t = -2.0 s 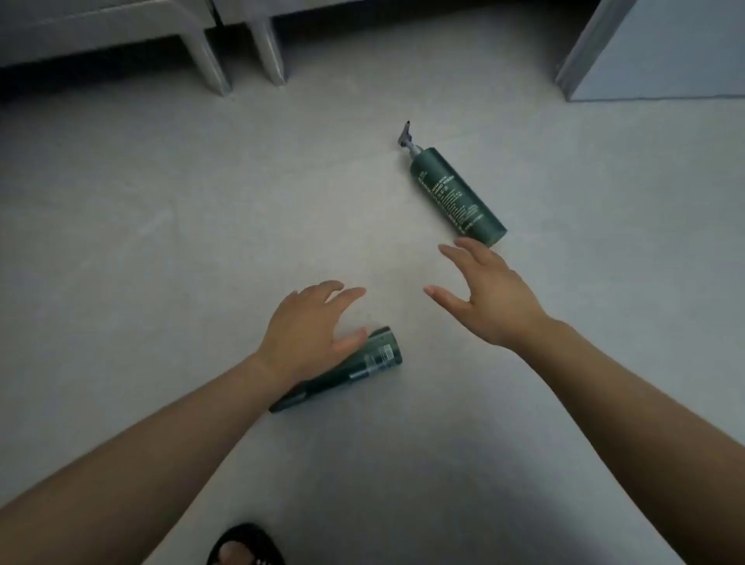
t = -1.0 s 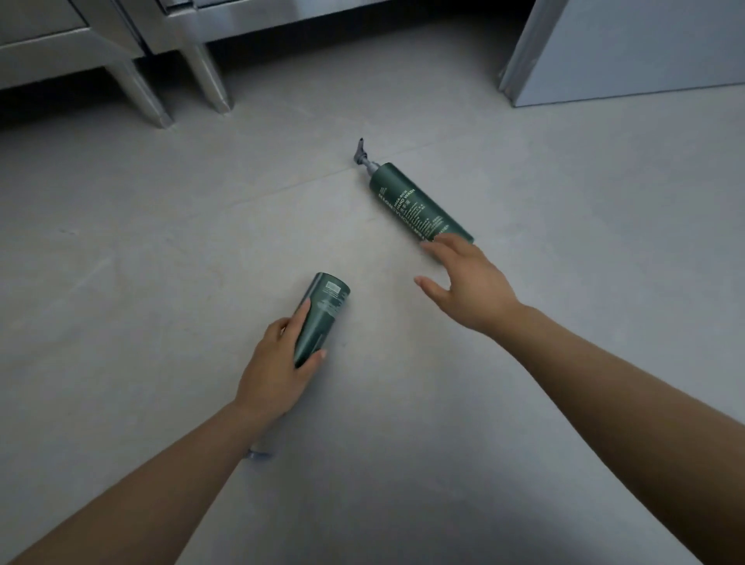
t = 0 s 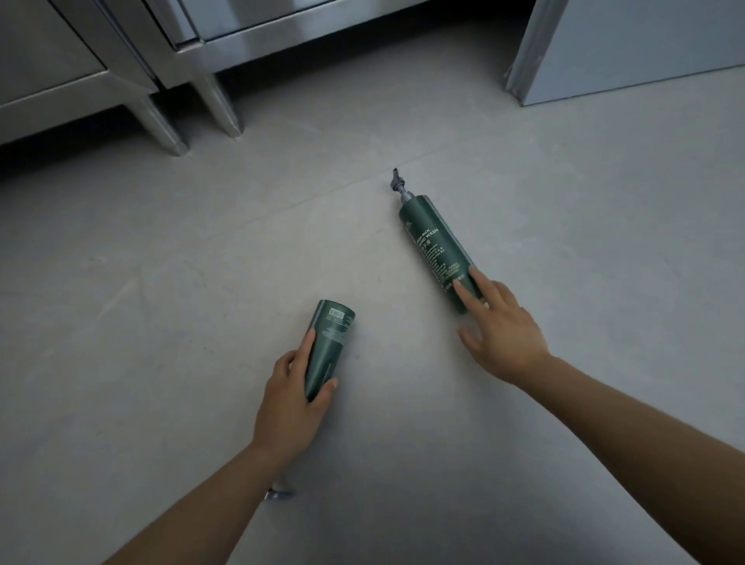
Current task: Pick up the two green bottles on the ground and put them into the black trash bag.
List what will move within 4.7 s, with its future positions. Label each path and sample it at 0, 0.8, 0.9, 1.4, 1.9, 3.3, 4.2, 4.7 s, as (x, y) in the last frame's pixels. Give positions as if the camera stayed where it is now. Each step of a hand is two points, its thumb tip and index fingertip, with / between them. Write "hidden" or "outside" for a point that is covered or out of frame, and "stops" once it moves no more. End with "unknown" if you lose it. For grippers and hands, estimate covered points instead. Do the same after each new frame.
green pump bottle: (317, 370) (321, 369) (325, 370) (315, 390) (276, 358) hidden hidden hidden
green pump bottle: (441, 252) (451, 353) (450, 362) (445, 365) outside hidden hidden hidden
left hand: (334, 374)/(305, 324) (336, 376)/(314, 325) (343, 379)/(319, 326) (335, 406)/(312, 339) unknown
right hand: (460, 324)/(459, 277) (445, 390)/(468, 327) (438, 369)/(472, 316) (427, 368)/(440, 308) unknown

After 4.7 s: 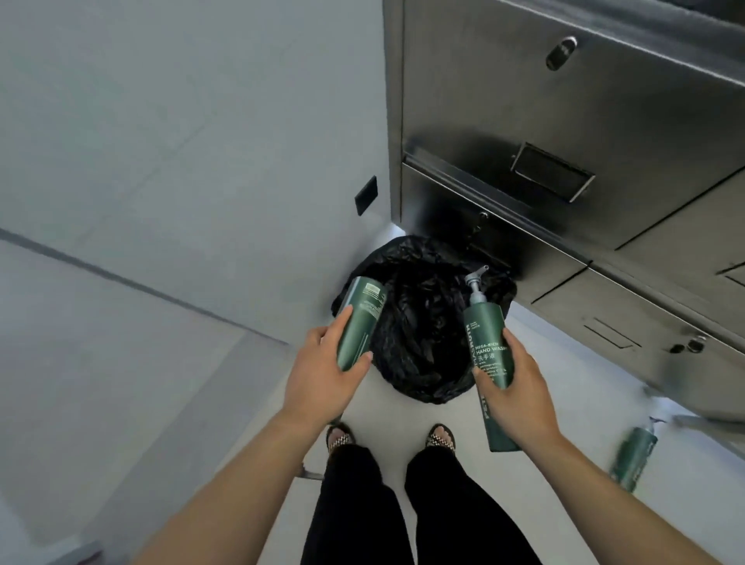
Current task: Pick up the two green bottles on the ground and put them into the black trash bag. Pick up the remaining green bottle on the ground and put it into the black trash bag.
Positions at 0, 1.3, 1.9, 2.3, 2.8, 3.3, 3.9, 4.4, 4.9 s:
green pump bottle: (347, 352) (407, 320) (440, 318) (432, 329) stops
green pump bottle: (495, 375) (437, 343) stops
left hand: (370, 351)/(347, 300) (428, 311)/(423, 284) (449, 323)/(459, 299) (444, 306)/(450, 280) (530, 275)/(551, 217) outside outside outside outside
right hand: (477, 369)/(506, 328) (443, 337)/(460, 325) (455, 348)/(473, 337) (467, 329)/(489, 318) (566, 352)/(631, 327) outside outside outside outside

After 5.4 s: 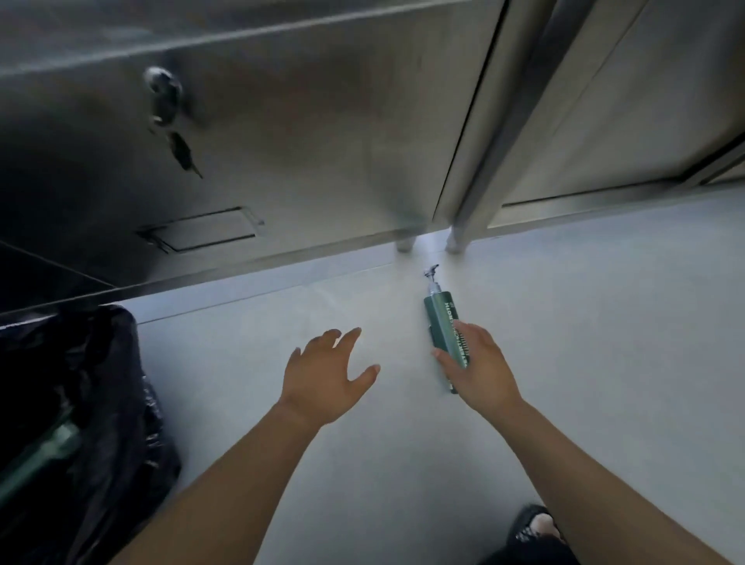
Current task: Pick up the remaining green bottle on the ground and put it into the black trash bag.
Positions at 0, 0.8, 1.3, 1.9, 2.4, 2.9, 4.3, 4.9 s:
green pump bottle: (448, 339) (441, 376) (373, 356) (151, 399) outside outside outside (15, 464)
black trash bag: (76, 437) (76, 437) (76, 437) (76, 437) (76, 437) (68, 466) (92, 446) (63, 460)
left hand: (375, 363)/(356, 323) (364, 402)/(352, 364) (274, 370)/(276, 329) (2, 476)/(6, 417) outside outside outside outside
right hand: (435, 347)/(454, 321) (424, 384)/(440, 344) (354, 369)/(368, 328) (94, 438)/(83, 375) outside outside (1, 476)/outside outside

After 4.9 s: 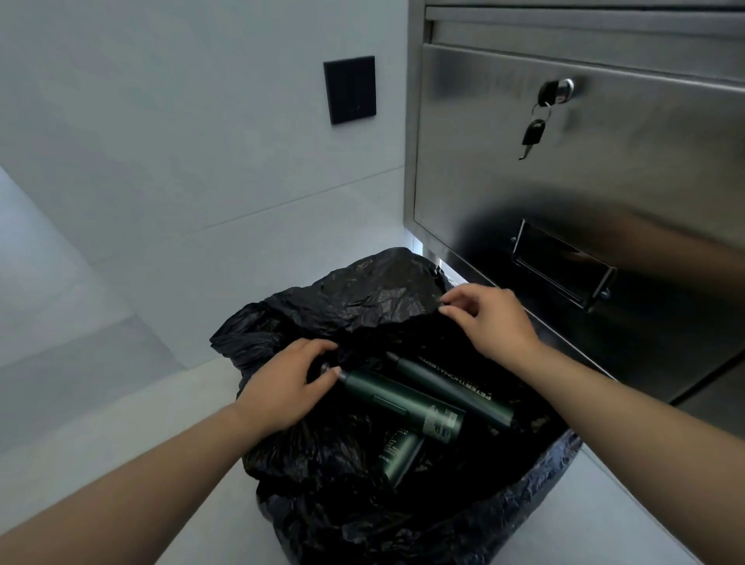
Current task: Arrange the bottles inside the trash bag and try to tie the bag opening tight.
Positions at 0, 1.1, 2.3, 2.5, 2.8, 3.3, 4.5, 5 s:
black trash bag: (402, 414) (418, 396) (429, 394) (432, 396) (439, 363) (429, 368) (426, 372) (419, 372)
left hand: (341, 366)/(340, 340) (390, 292)/(392, 291) (381, 276)/(387, 275) (385, 272)/(393, 270) (376, 234)/(382, 221) (434, 320)/(434, 300) (433, 288)/(430, 286) (428, 290)/(432, 294)
right hand: (439, 308)/(439, 303) (476, 280)/(479, 264) (507, 332)/(524, 275) (512, 318)/(515, 289) (515, 229)/(519, 217) (515, 213)/(520, 211) (435, 317)/(441, 272) (468, 307)/(476, 307)

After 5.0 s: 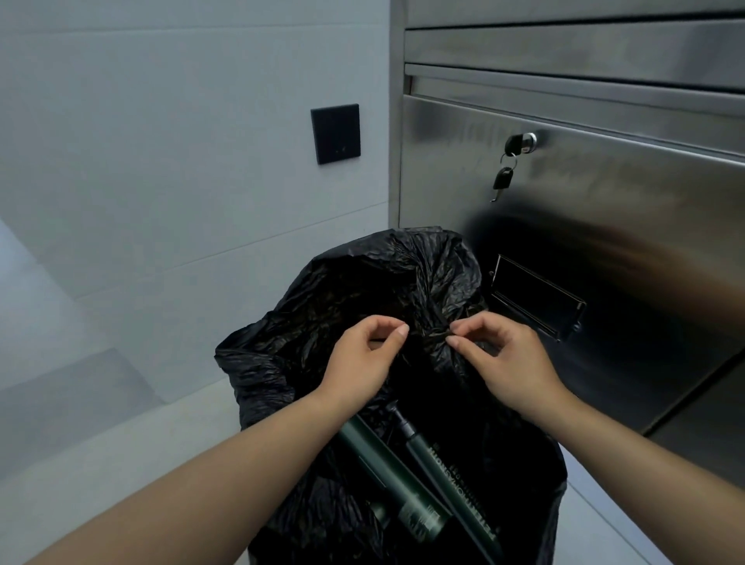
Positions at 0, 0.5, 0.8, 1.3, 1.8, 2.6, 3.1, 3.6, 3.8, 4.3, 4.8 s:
black trash bag: (398, 408) (407, 402) (409, 393) (396, 415) (396, 416) (398, 433) (407, 435) (399, 441) (398, 440) (402, 438) (407, 421)
left hand: (407, 324)/(411, 328) (422, 309)/(418, 288) (390, 290)/(394, 264) (353, 328)/(351, 312) (379, 333)/(379, 319) (360, 336)/(360, 328) (342, 444)/(345, 426) (308, 516)/(318, 475) (320, 484)/(326, 454) (337, 468)/(315, 433) (335, 374)/(334, 368)
right hand: (446, 341)/(452, 342) (478, 342)/(482, 345) (420, 305)/(435, 248) (380, 361)/(381, 309) (378, 354)/(382, 310) (372, 347)/(367, 324) (428, 308)/(429, 294) (397, 332)/(397, 315) (397, 332)/(396, 315) (415, 338)/(414, 322) (410, 329)/(408, 313)

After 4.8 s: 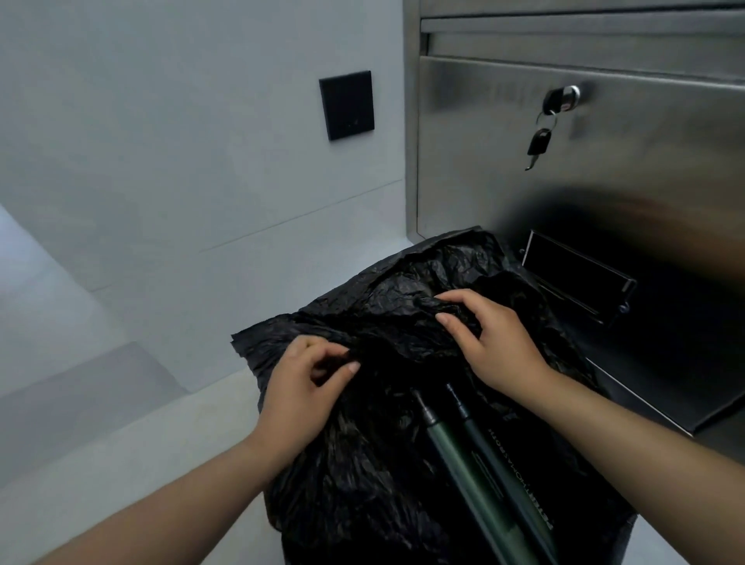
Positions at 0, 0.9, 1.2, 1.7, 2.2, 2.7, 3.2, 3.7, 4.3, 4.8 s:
green pump bottle: (477, 499) (477, 499) (477, 499) (477, 499) (477, 499) (399, 398) (383, 375) (383, 375) (383, 375) (379, 381)
green pump bottle: (512, 486) (512, 486) (512, 486) (512, 486) (512, 486) (512, 486) (442, 422) (423, 431) (399, 395) (406, 419)
black trash bag: (436, 414) (417, 389) (417, 421) (427, 415) (414, 426) (416, 418) (416, 420) (419, 426) (422, 429) (424, 430)
left hand: (358, 364)/(357, 358) (297, 176)/(295, 177) (315, 289)/(319, 276) (411, 463)/(420, 419) (362, 477)/(363, 449) (385, 449)/(410, 416) (470, 486)/(456, 426) (431, 495)/(432, 448) (381, 433)/(393, 385) (371, 427)/(381, 404)
right hand: (437, 315)/(433, 298) (495, 193)/(489, 183) (483, 248)/(482, 236) (498, 234)/(496, 224) (498, 257)/(496, 246) (512, 261)/(514, 248) (503, 264)/(502, 252) (509, 261)/(507, 250) (500, 264)/(502, 251) (498, 265)/(495, 252)

